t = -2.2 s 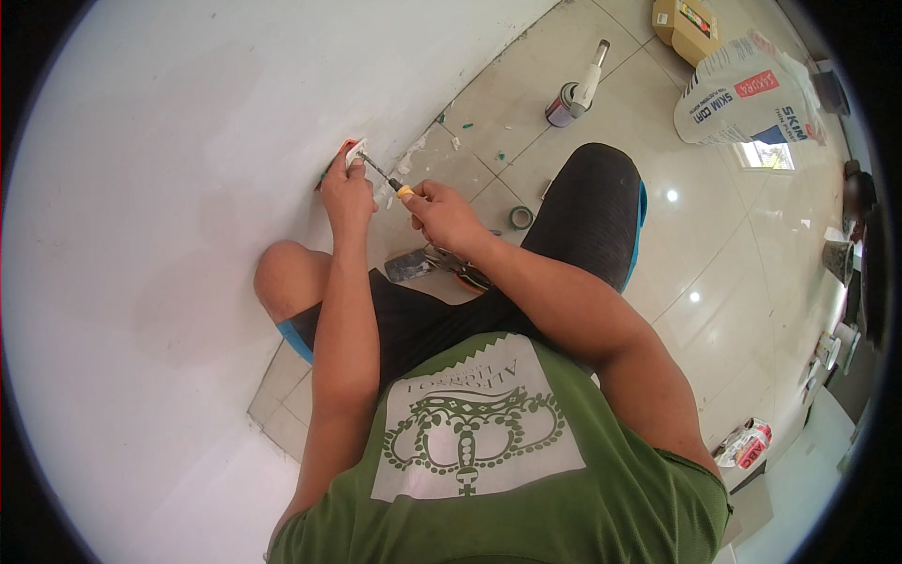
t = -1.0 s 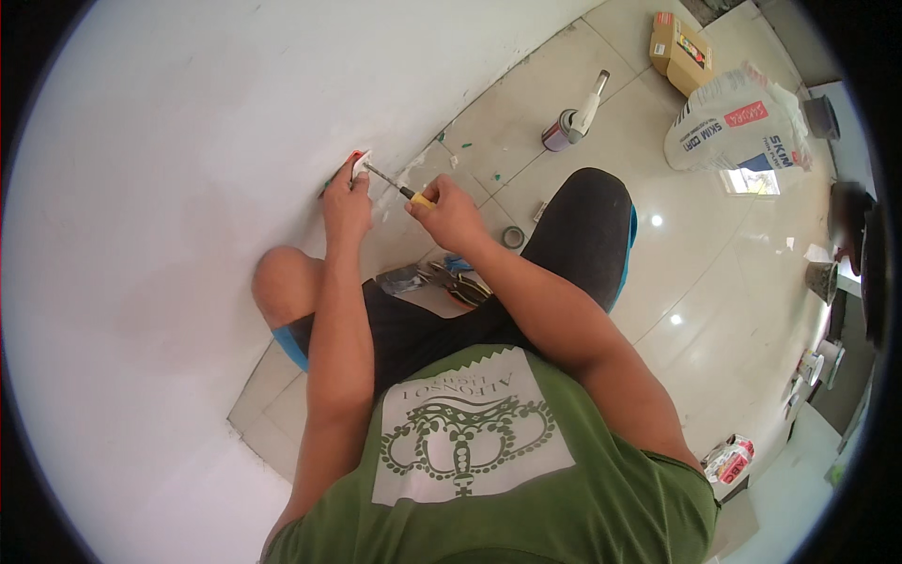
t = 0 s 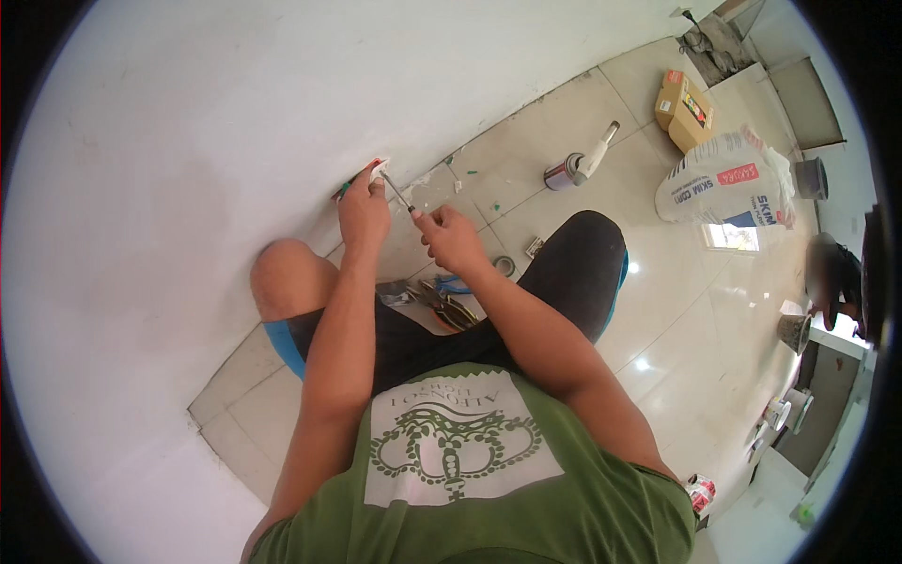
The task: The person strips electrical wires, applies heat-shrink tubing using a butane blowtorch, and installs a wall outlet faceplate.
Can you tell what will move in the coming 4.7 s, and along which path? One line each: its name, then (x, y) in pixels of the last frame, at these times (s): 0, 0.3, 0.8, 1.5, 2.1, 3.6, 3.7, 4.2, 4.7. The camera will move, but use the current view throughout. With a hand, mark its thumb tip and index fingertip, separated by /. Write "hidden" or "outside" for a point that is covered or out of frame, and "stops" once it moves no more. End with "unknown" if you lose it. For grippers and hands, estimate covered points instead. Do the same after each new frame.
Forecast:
yellow-handled screwdriver: (416, 213) (418, 214) (416, 214) (421, 211) (428, 210) (458, 228) (469, 238) (484, 263) (484, 263)
right hand: (416, 217)/(431, 230) (415, 221)/(433, 228) (413, 219)/(426, 230) (415, 225)/(433, 231) (418, 221)/(437, 222) (460, 240)/(465, 240) (470, 250)/(472, 247) (444, 293)/(449, 284) (434, 300)/(433, 293)

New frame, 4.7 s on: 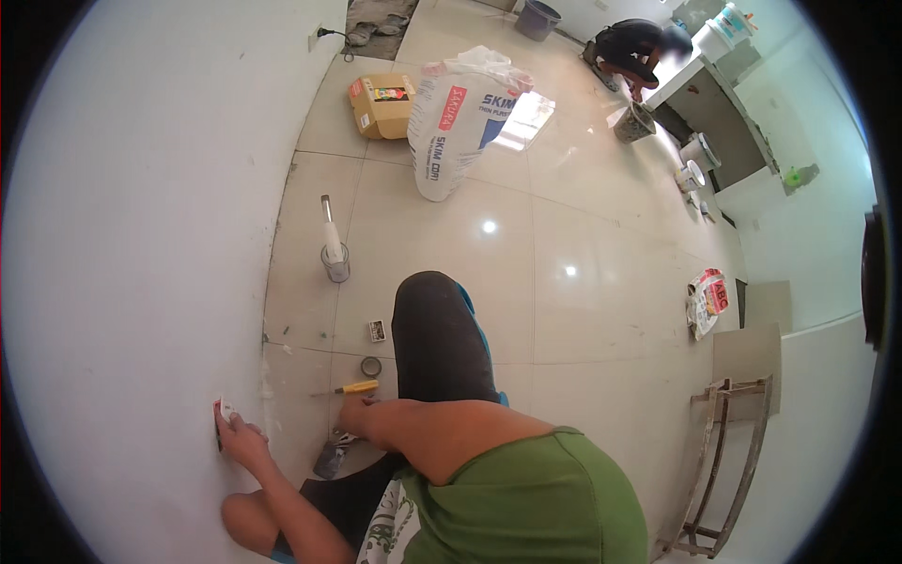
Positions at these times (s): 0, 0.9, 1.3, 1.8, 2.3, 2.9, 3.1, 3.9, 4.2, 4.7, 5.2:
yellow and black pliers: hidden (312, 421) (278, 408) (269, 412) (268, 417) (274, 409) (268, 409) (266, 414) (267, 410) (271, 413) (284, 410)
white electrical outlet: (227, 412) (221, 410) (225, 412) (225, 410) (222, 413) (223, 414) (223, 413) (223, 421) (224, 431) stops
left hand: (233, 417)/(216, 402) (231, 409)/(222, 400) (235, 414)/(225, 405) (233, 412)/(223, 404) (232, 413)/(222, 403) (233, 411)/(223, 401) (231, 413)/(221, 405) (250, 416)/(233, 417) (247, 387)/(258, 383) (232, 403)/(240, 394) (226, 417)/(235, 396)
right hand: (362, 432)/(357, 428) (319, 427)/(323, 420) (295, 421)/(294, 410) (289, 425)/(280, 407) (291, 428)/(288, 414) (296, 421)/(289, 406) (291, 421)/(282, 403) (294, 433)/(291, 417) (296, 424)/(292, 409) (300, 419)/(307, 408) (313, 423)/(307, 408)

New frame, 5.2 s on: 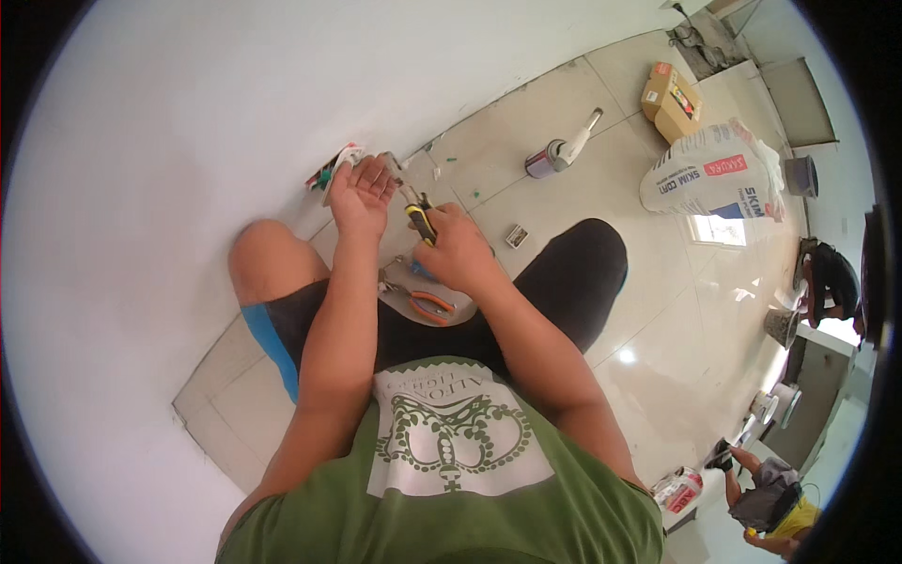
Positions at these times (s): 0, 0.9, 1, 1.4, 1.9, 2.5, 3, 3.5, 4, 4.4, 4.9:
yellow and black pliers: (417, 211) (397, 197) (400, 198) (407, 200) stops
left hand: (344, 164)/(370, 158) (360, 160)/(378, 156) (361, 160)/(378, 155) (363, 163)/(378, 155) (394, 170)/(405, 170) (394, 169)/(403, 178) (398, 167)/(406, 182) (398, 164)/(406, 178) (395, 165)/(408, 176) (386, 160)/(398, 177) (376, 160)/(383, 164)
right hand: (422, 246)/(428, 230) (402, 231)/(408, 238) (404, 234)/(413, 236) (411, 231)/(421, 236) (410, 235)/(420, 220) (408, 238)/(406, 250) (436, 220)/(438, 226) (419, 255)/(436, 240) (417, 245)/(427, 241) (438, 217)/(444, 217) (429, 246)/(439, 232)

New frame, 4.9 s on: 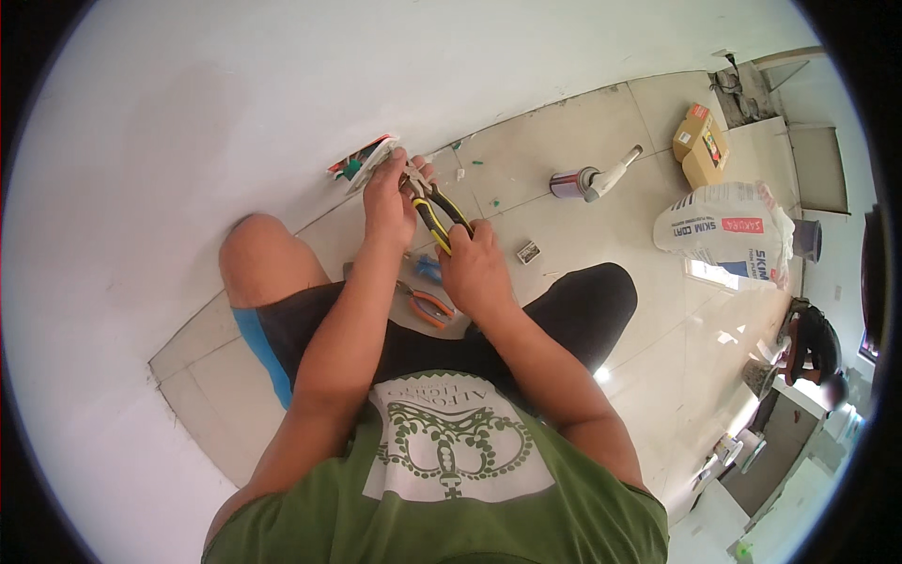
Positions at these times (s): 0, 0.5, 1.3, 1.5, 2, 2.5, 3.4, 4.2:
yellow and black pliers: (430, 203) (427, 203) (434, 202) (430, 200) (440, 205) (452, 202) (439, 199) (439, 196)
left hand: (402, 152)/(408, 155) (390, 153)/(409, 146) (410, 159)/(422, 162) (404, 153)/(411, 154) (424, 160)/(416, 160) (445, 166)/(456, 181) (426, 159)/(433, 168) (434, 172)/(444, 174)
right hand: (444, 250)/(456, 237) (449, 227)/(446, 241) (440, 248)/(449, 252) (445, 247)/(461, 239) (453, 247)/(450, 258) (492, 220)/(480, 230) (455, 247)/(469, 255) (453, 240)/(465, 255)

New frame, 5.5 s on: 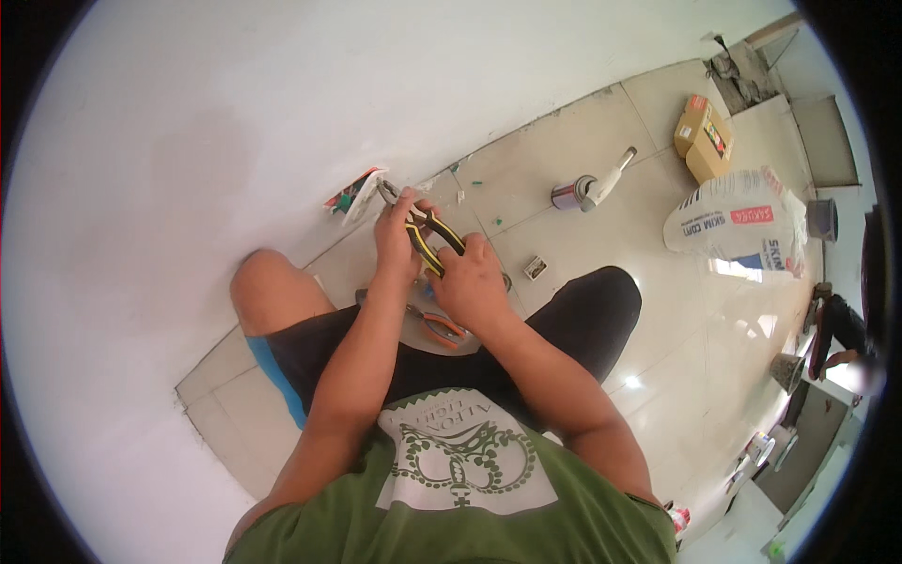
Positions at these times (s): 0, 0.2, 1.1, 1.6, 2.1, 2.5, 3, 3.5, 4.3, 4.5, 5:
yellow and black pliers: (423, 227) (426, 227) (388, 228) (379, 228) (433, 247) (451, 255) (419, 267) (452, 263) (465, 260) stops
white electrical outlet: (362, 197) (362, 197) (374, 191) (373, 188) (369, 190) (362, 197) (382, 201) (375, 192) (376, 186) (381, 187) (387, 197)
left hand: (402, 191)/(412, 196) (376, 206)/(372, 205) (372, 203)/(366, 194) (382, 201)/(374, 186) (379, 201)/(372, 192) (350, 222)/(323, 226) (387, 236)/(358, 231) (396, 199)/(375, 180) (387, 190)/(388, 173) (386, 188)/(388, 172) (377, 189)/(384, 175)
right hand: (432, 274)/(445, 262) (433, 273)/(444, 259) (457, 248)/(457, 262) (460, 245)/(458, 264) (454, 275)/(463, 268) (456, 285)/(468, 284) (435, 290)/(447, 289) (470, 271)/(477, 265) (471, 309)/(476, 299) (458, 303)/(464, 294) (462, 270)/(471, 263)

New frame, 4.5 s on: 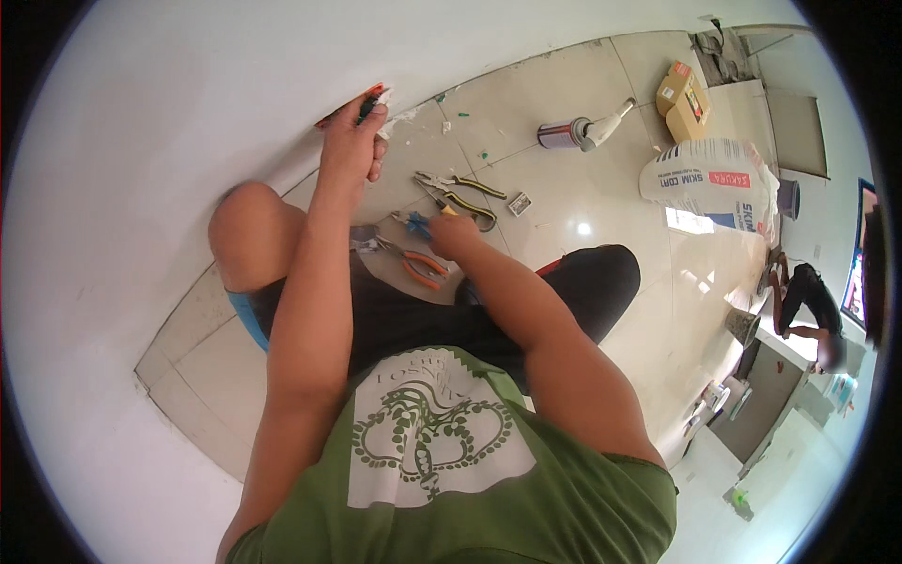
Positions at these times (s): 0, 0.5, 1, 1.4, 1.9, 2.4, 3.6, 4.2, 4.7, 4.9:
yellow-handled screwdriver: (444, 209) (439, 199) (455, 145) (419, 159) (422, 154) (420, 154) (424, 154) (422, 157) (422, 159) (428, 152)
white electrical outlet: (382, 109) (384, 121) (389, 113) (388, 114) (389, 112) (387, 113) (402, 108) stops
right hand: (436, 242)/(441, 232) (443, 207)/(451, 200) (452, 167)/(449, 166) (423, 176)/(422, 170) (425, 165)/(423, 165) (420, 161)/(430, 172) (422, 159)/(440, 171) (422, 161)/(428, 172) (419, 163)/(435, 172) (424, 156)/(438, 172)

